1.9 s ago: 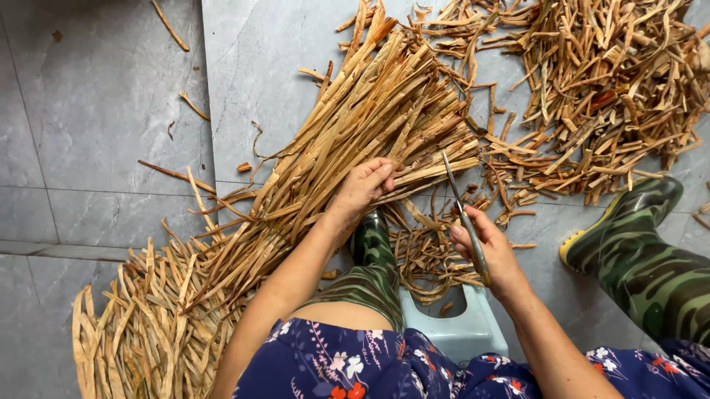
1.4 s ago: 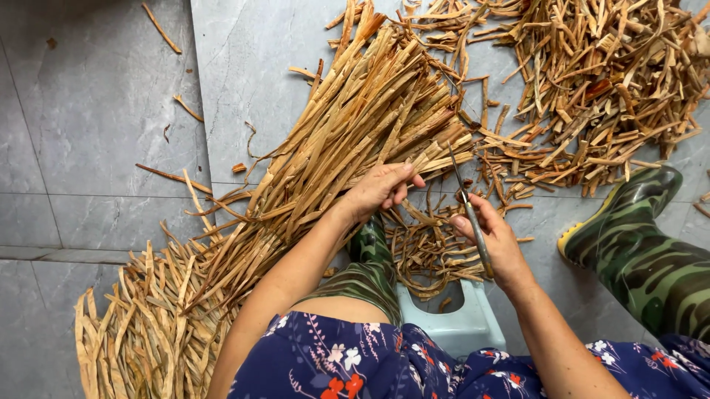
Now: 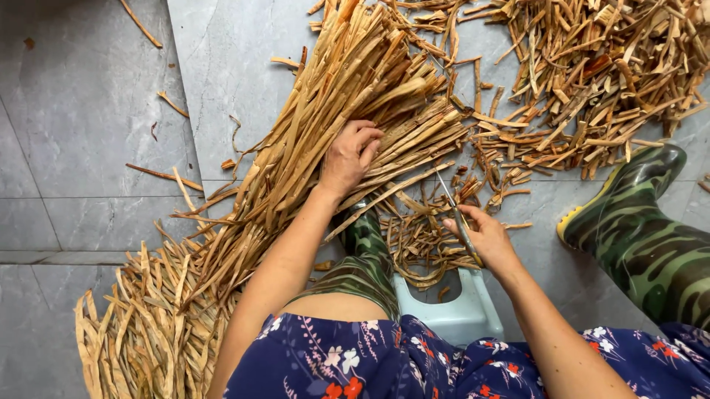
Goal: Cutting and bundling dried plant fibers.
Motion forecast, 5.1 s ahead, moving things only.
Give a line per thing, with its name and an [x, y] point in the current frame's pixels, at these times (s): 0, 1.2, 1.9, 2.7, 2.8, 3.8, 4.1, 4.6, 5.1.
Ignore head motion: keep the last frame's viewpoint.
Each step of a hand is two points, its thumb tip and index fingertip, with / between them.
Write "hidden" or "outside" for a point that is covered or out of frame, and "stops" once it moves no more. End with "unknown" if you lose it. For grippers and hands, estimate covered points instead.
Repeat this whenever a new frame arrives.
metal scissors: [456, 213] [447, 205] [447, 216] [442, 199] [442, 195] [436, 121] [453, 106] [639, 78] [473, 181]
wide dried husk piece: hidden hidden hidden hidden hidden [420, 98] [425, 96] [600, 52] [550, 62]
left hand: [379, 145]/[380, 139] [394, 185]/[400, 171] [383, 145]/[382, 132] [381, 140]/[377, 134] [385, 142]/[381, 137] [397, 145]/[383, 144] [394, 145]/[381, 142] [382, 138]/[382, 139] [404, 153]/[395, 152]
right hand: [448, 223]/[457, 212] [440, 211]/[444, 203] [435, 222]/[442, 214] [435, 214]/[441, 192] [433, 211]/[441, 188] [407, 135]/[429, 109] [425, 121]/[442, 96] [600, 75]/[619, 60] [459, 186]/[465, 165]

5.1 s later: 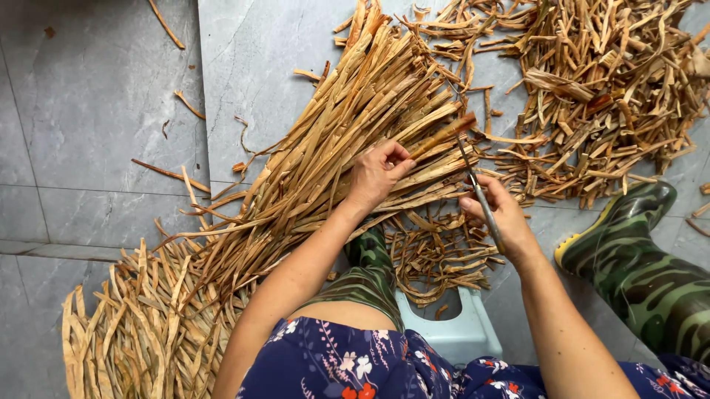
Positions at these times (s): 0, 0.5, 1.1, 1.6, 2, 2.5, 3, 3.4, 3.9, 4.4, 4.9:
metal scissors: [479, 194] [510, 203] [488, 180] [543, 173] [477, 187] [454, 196] [456, 202] [478, 184] [505, 177] [445, 188] [450, 195]
bundle of long dried fiber stalks: [338, 150] [336, 155] [331, 140] [328, 146] [332, 148] [329, 148] [332, 149] [331, 150] [325, 148] [318, 145] [326, 147]
left hand: [413, 162]/[404, 161] [434, 187]/[426, 182] [363, 133]/[359, 111] [412, 172]/[401, 140] [415, 187]/[412, 157] [407, 193]/[407, 171] [391, 155]/[389, 144] [402, 162]/[401, 161] [405, 165]/[404, 160] [357, 134]/[360, 123] [383, 164]/[376, 133]
right hand: [466, 198]/[471, 178] [490, 210]/[492, 200] [471, 187]/[476, 178] [526, 171]/[529, 171] [464, 192]/[478, 173] [443, 206]/[454, 189] [445, 214]/[455, 199] [462, 190]/[467, 173] [482, 183]/[484, 176] [435, 207]/[453, 180] [439, 212]/[453, 187]

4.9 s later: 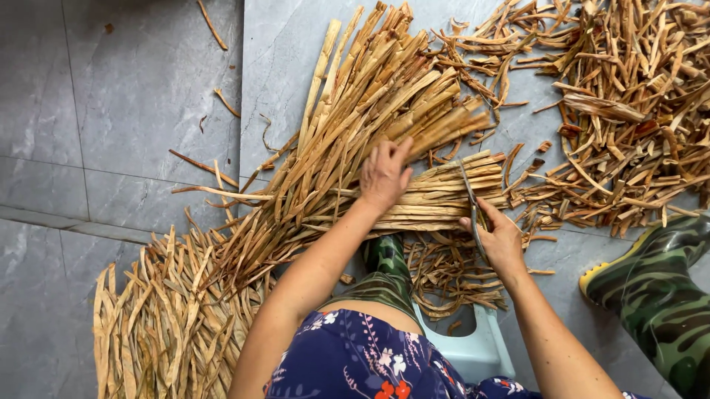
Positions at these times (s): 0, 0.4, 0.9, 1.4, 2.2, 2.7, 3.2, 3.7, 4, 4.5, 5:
metal scissors: [474, 207] [468, 186] [471, 201] [496, 205] [488, 196] [546, 190] [464, 178] [464, 196] [463, 197] [469, 204] [498, 187]
left hand: [408, 170]/[406, 138] [413, 171]/[415, 163] [384, 130]/[382, 118] [408, 154]/[403, 151] [414, 155]/[409, 153] [429, 165]/[428, 161] [423, 181]/[425, 160] [433, 143]/[428, 132] [442, 127]/[440, 125] [444, 141]/[442, 141] [451, 148]/[453, 148]
right hand: [461, 223]/[476, 199] [457, 206]/[477, 179] [461, 219]/[477, 196] [480, 218]/[496, 196] [474, 209]/[488, 185] [517, 197]/[524, 182] [455, 196]/[474, 165] [454, 216]/[469, 185] [452, 219]/[467, 188] [458, 227]/[475, 197] [483, 201]/[499, 177]

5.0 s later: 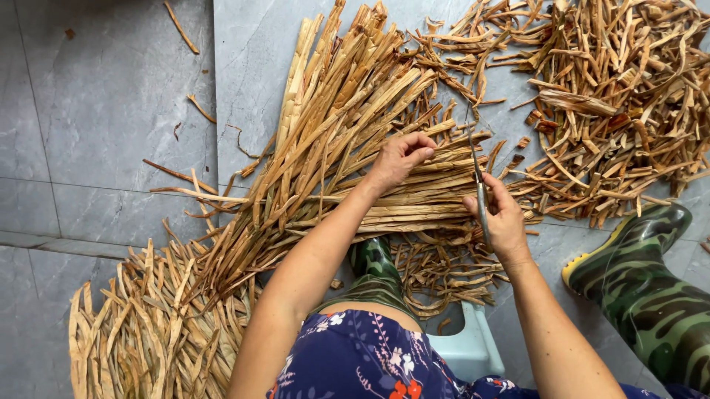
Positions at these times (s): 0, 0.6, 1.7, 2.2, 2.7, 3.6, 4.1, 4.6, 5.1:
metal scissors: [479, 186] [422, 177] [445, 180] [477, 166] [430, 176] [426, 181] [417, 184] [452, 174] [514, 160]
bundle of long dried fiber stalks: [336, 152] [323, 152] [321, 152] [325, 152] [327, 154] [329, 153] [321, 154] stops
left hand: [432, 150]/[433, 150] [348, 131]/[358, 130] [394, 128]/[388, 126] [393, 147]/[390, 142] [348, 166]/[351, 158] [358, 180]/[357, 175] [348, 114]/[342, 97] [381, 132]/[383, 128] [396, 150]/[397, 142]
right hand: [465, 202]/[479, 176] [424, 196]/[432, 164] [434, 201]/[446, 173] [457, 182]/[463, 164] [420, 194]/[435, 166] [418, 197]/[441, 166] [417, 209]/[422, 175] [440, 193]/[449, 163] [492, 171]/[499, 154]

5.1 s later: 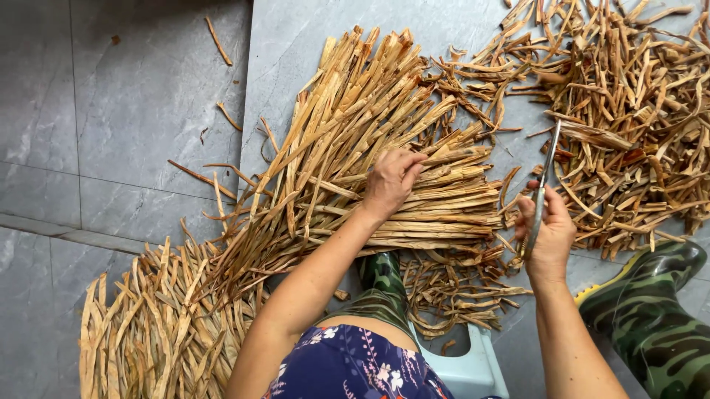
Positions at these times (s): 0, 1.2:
metal scissors: [541, 191] [461, 200]
left hand: [423, 169]/[424, 161] [396, 154]/[392, 145]
right hand: [518, 199]/[526, 183] [450, 219]/[468, 192]

